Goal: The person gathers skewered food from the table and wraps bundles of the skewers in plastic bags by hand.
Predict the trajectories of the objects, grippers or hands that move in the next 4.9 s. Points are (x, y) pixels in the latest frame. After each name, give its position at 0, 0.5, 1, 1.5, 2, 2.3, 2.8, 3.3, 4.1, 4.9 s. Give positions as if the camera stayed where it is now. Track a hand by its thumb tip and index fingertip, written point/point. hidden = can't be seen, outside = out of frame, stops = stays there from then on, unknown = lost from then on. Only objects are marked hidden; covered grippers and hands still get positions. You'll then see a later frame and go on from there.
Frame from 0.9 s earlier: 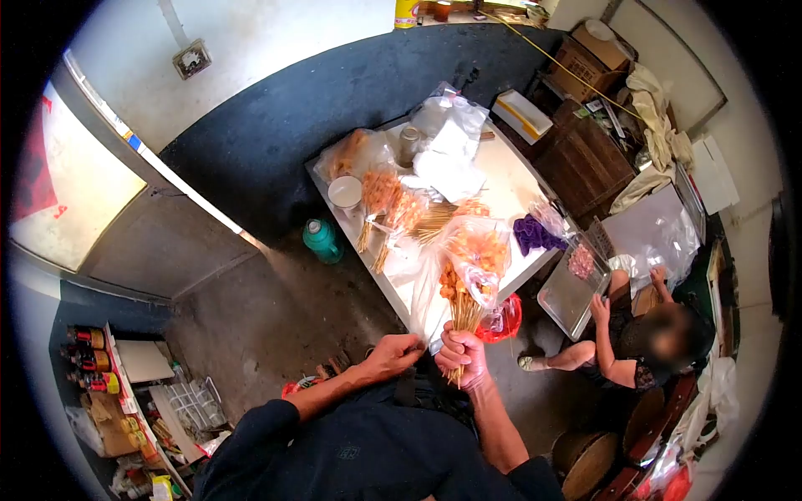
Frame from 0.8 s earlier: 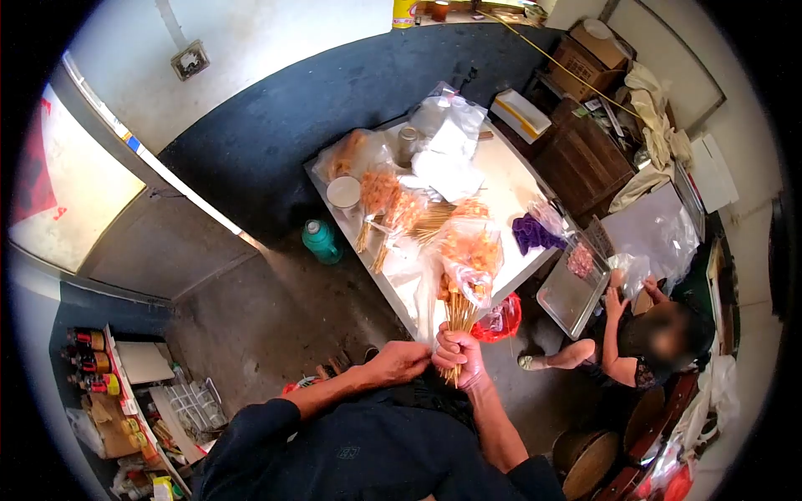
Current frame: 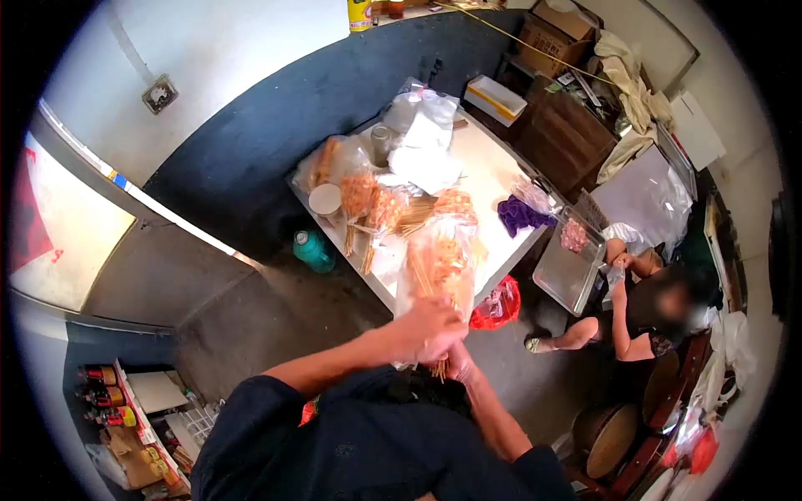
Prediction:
bundle of orange food skewers: (441, 278) (434, 279) (409, 280) (391, 277) (387, 270) (379, 241) (449, 313) (507, 307) (437, 293) (438, 289)
clear plastic bag: (439, 266) (435, 270) (411, 270) (397, 270) (393, 262) (382, 237) (456, 319) (521, 308) (442, 287) (442, 283)
left hand: (452, 342)/(455, 334) (431, 318)/(434, 328) (423, 333)/(421, 315) (416, 340)/(410, 348) (408, 319)/(402, 328) (390, 292)/(389, 283) (403, 283)/(406, 279) (433, 311)/(447, 301) (406, 360)/(405, 351) (393, 347)/(392, 339)
right hand: (432, 331)/(426, 336) (421, 334)/(422, 337) (401, 351)/(399, 344) (438, 362)/(441, 363) (445, 314)/(441, 313) (407, 333)/(407, 337) (433, 286)/(434, 276) (497, 283)/(479, 287) (410, 364)/(405, 343) (399, 368)/(414, 367)

